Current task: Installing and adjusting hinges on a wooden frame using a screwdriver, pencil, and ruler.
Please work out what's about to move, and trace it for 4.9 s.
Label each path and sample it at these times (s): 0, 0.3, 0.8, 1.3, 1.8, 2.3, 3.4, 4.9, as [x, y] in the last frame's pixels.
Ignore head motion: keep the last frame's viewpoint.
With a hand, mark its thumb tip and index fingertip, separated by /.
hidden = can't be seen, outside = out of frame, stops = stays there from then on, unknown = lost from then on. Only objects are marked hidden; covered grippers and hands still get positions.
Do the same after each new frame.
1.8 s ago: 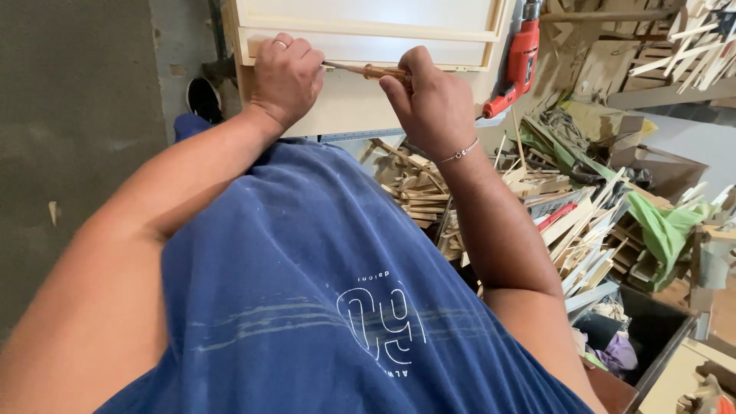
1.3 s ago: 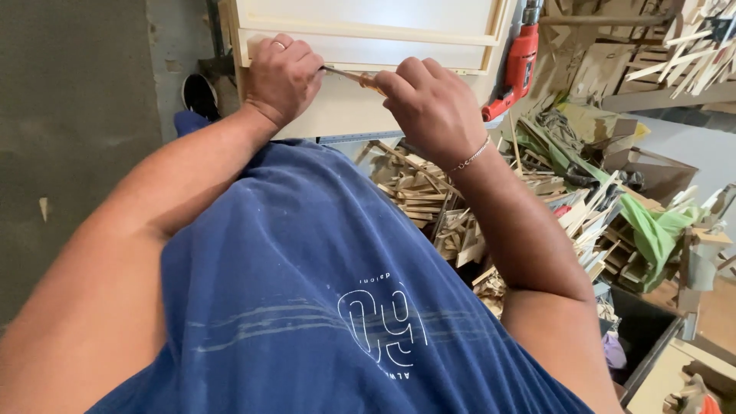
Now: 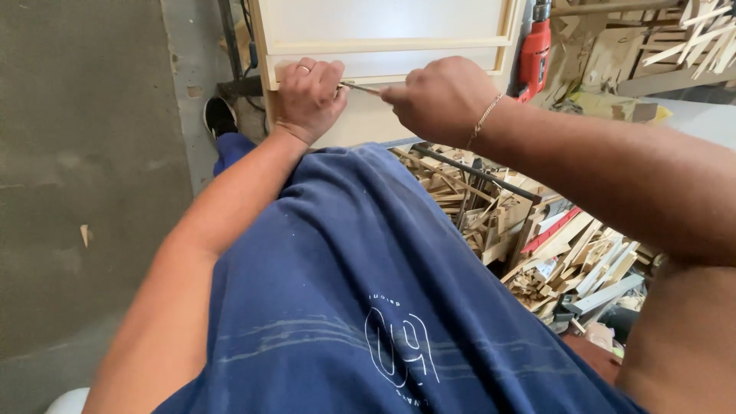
left hand: [341, 88]/[338, 71] [342, 85]/[338, 70] [343, 84]/[339, 86] stops
right hand: [400, 98]/[385, 95] [394, 100]/[412, 61] [391, 88]/[403, 98] [402, 80]/[409, 99] [390, 86]/[393, 89] [395, 87]/[405, 85] [416, 97]/[402, 92] [403, 96]/[396, 90]

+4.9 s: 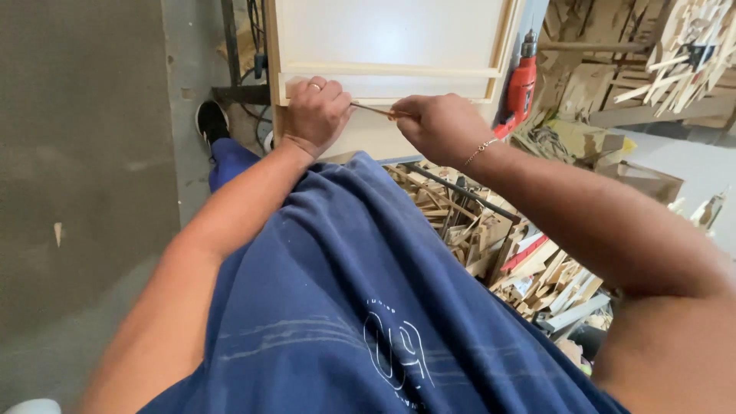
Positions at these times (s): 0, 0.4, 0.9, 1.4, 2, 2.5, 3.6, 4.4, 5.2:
screwdriver with amber handle: [394, 115] [393, 117] [395, 112] [391, 119] [393, 114] [427, 143] [412, 134] [404, 118] [400, 122]
right hand: [403, 118]/[396, 112] [416, 128]/[393, 113] [404, 113]/[397, 111] [402, 131]/[392, 113] [396, 121]/[394, 113] [436, 159]/[439, 147] [423, 149]/[424, 138] [426, 130]/[414, 124] [424, 139]/[408, 131]

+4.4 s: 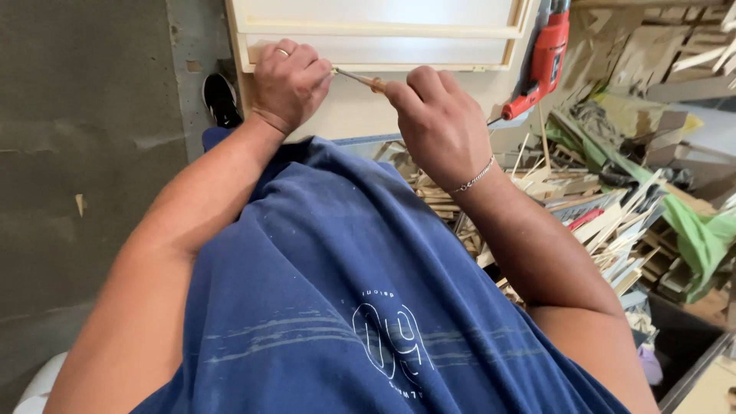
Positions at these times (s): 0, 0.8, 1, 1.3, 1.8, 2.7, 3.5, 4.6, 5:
right hand: [407, 101]/[391, 93] [405, 111]/[385, 101] [386, 111]/[396, 94] [389, 113]/[397, 98] [372, 87]/[419, 88] [400, 111]/[404, 98] [388, 105]/[406, 99] [380, 98]/[407, 87] [381, 81]/[418, 78]

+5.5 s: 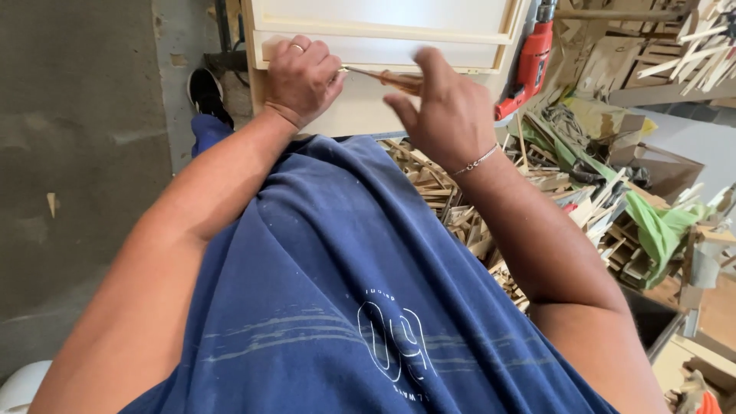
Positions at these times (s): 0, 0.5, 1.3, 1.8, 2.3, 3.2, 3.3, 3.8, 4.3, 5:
right hand: [385, 97]/[420, 58] [398, 93]/[420, 73] [400, 86]/[423, 80] [390, 83]/[434, 85] [398, 91]/[426, 55] [399, 100]/[411, 69] [393, 97]/[415, 83] [403, 89]/[417, 75] [407, 99]/[414, 85] [411, 91]/[389, 78]

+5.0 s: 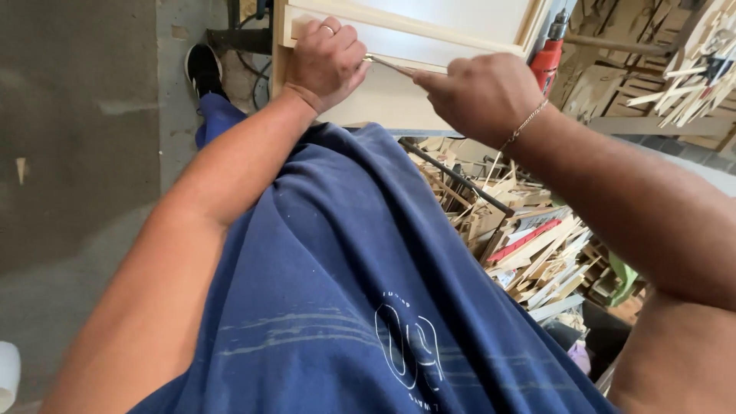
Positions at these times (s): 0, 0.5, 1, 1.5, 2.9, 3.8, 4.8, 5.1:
screwdriver with amber handle: [417, 77] [429, 66] [427, 75] [429, 63] [432, 60] [438, 70] [454, 209] [454, 192]
left hand: [367, 63]/[354, 54] [369, 59]/[358, 52] [367, 56]/[357, 54] [368, 58]/[359, 49] [365, 62]/[357, 50] [363, 64]/[355, 51] [348, 58]/[363, 52] [354, 60]/[355, 58]
right hand: [436, 88]/[414, 73] [457, 79]/[433, 62] [433, 99]/[441, 64] [443, 63]/[432, 66] [443, 63]/[432, 63] [447, 84]/[449, 72] [460, 214]/[449, 206] [457, 195]/[449, 187]

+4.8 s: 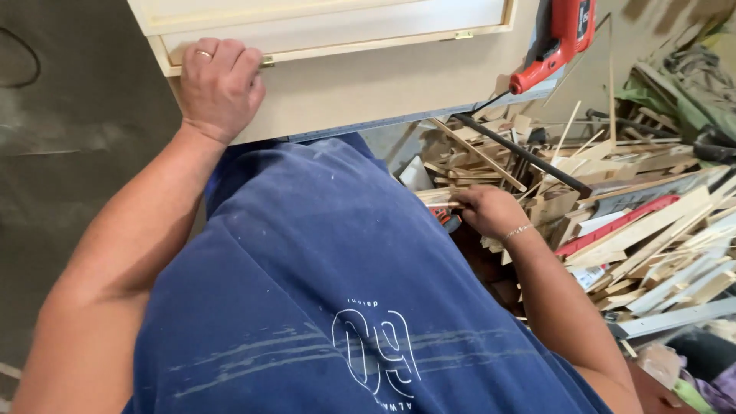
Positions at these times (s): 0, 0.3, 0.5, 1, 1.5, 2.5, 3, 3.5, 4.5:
screwdriver with amber handle: [458, 205] [460, 183] [462, 175] [513, 102] [493, 59] [491, 53] [489, 51] [478, 60] [304, 114]
left hand: [247, 72]/[255, 62] [257, 71]/[254, 69] [252, 66]/[252, 64] [245, 63]/[248, 66] [235, 64]/[238, 64] [234, 65]/[239, 69] [244, 80]/[243, 72] [245, 81]/[234, 66] [251, 77]/[241, 68]
right hand: [465, 211]/[452, 201] [463, 187]/[454, 177] [466, 180]/[456, 170] [482, 102]/[476, 121] [479, 35]/[465, 46] [475, 36]/[467, 47] [476, 37]/[466, 42] [463, 48]/[458, 54] [324, 133]/[328, 114]

